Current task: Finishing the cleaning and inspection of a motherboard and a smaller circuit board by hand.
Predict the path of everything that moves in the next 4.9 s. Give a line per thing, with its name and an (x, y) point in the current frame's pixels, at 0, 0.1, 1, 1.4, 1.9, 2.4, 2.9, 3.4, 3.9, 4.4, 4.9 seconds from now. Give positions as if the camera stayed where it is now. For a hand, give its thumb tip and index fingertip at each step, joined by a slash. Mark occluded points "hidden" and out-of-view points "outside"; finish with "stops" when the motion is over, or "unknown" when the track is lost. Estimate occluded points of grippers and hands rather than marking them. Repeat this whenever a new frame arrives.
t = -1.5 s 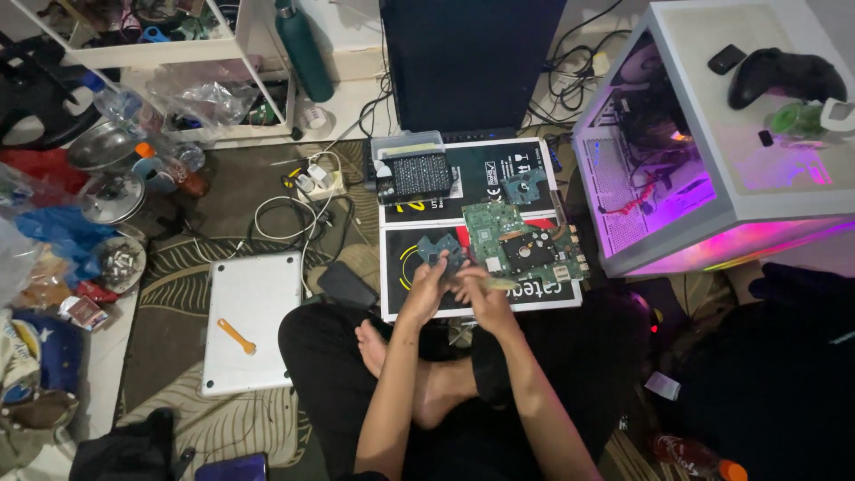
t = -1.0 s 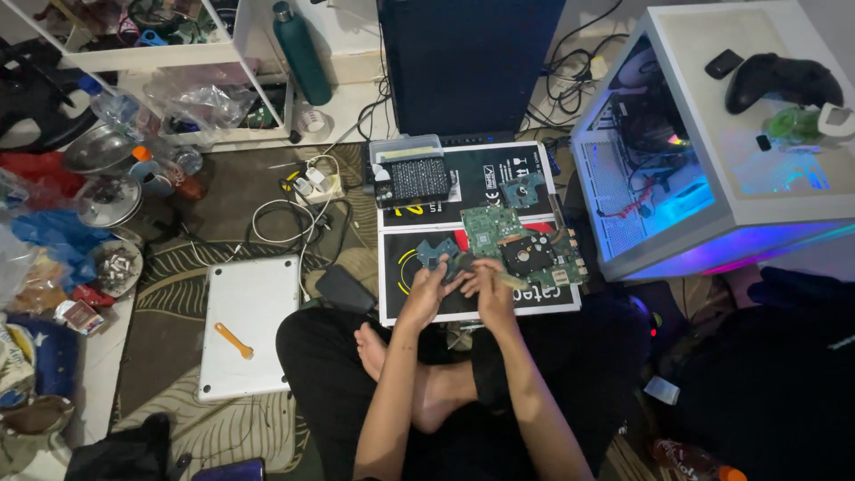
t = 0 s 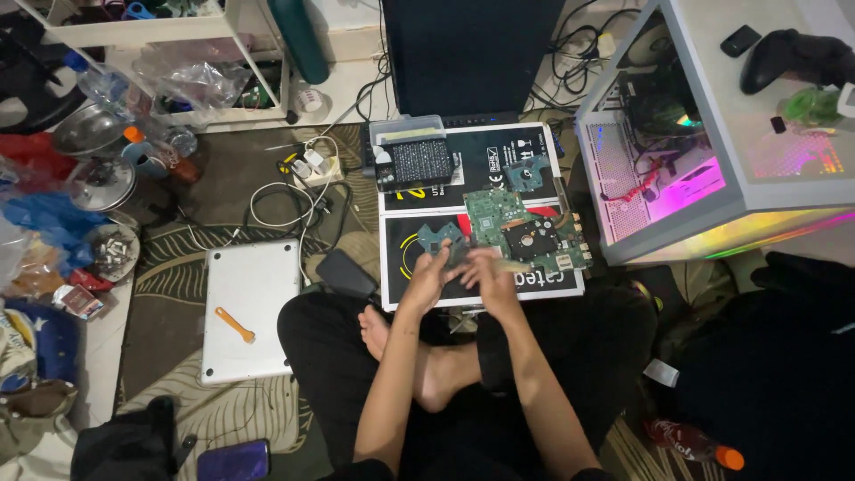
small blue circuit board: (442, 239) (443, 240) (447, 241) (450, 251) (451, 257) (455, 260) (451, 266) (454, 259) (448, 268) (443, 280) (445, 270)
left hand: (444, 251)/(450, 246) (446, 251)/(453, 246) (443, 247)/(452, 250) (443, 243)/(455, 244) (440, 245)/(462, 258) (447, 241)/(465, 266) (437, 249)/(459, 262) (429, 250)/(443, 245) (428, 254)/(457, 257) (432, 266)/(461, 270) (440, 256)/(466, 271)

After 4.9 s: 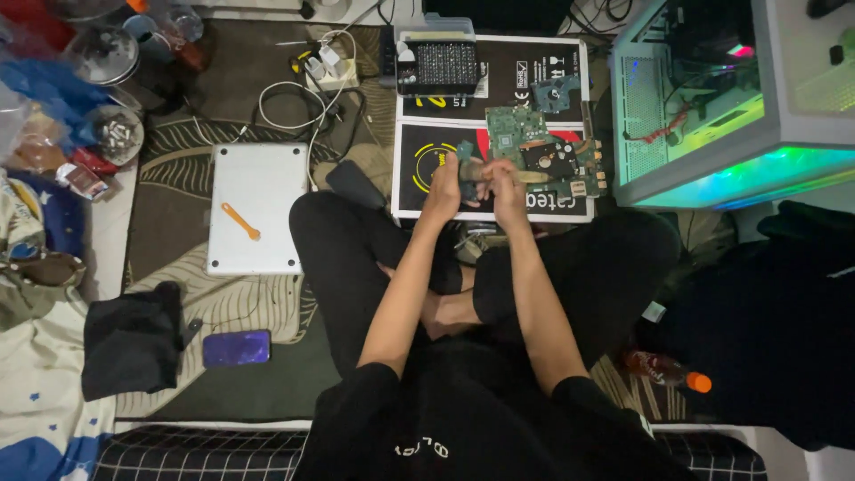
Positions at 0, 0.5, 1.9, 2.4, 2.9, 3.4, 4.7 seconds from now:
small blue circuit board: (468, 170) (470, 156) (450, 147) (451, 158) (451, 158) (446, 153) (444, 152)
left hand: (466, 151)/(487, 177) (460, 145)/(481, 169) (449, 152)/(444, 132) (400, 145)/(412, 139) (377, 170)/(368, 151) (449, 140)/(459, 135) (412, 134)/(454, 127)
right hand: (501, 164)/(487, 168) (496, 166)/(484, 173) (492, 156)/(480, 155) (502, 161)/(493, 161) (503, 158)/(495, 158) (495, 161)/(486, 161) (480, 170)/(468, 174)

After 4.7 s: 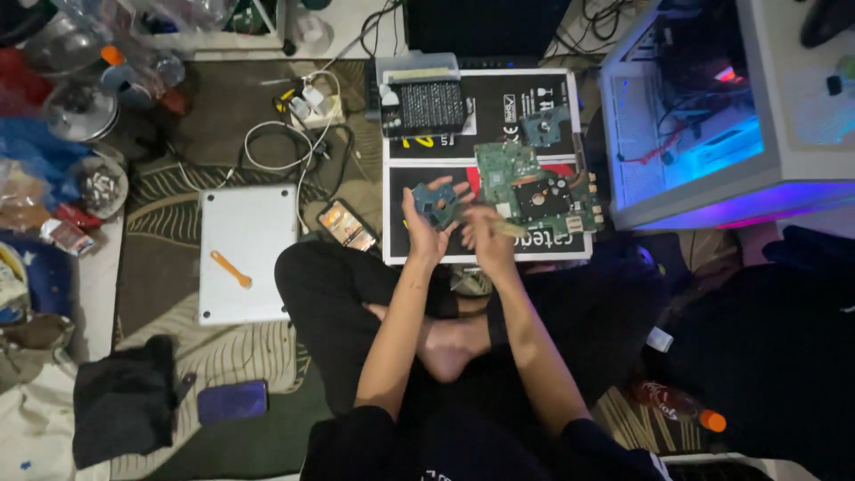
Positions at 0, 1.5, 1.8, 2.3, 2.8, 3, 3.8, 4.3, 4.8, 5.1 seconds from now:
wooden-handled brush: (494, 224) (481, 231) (482, 231) (479, 231) (487, 226) (491, 223) (493, 223) (484, 233) stops

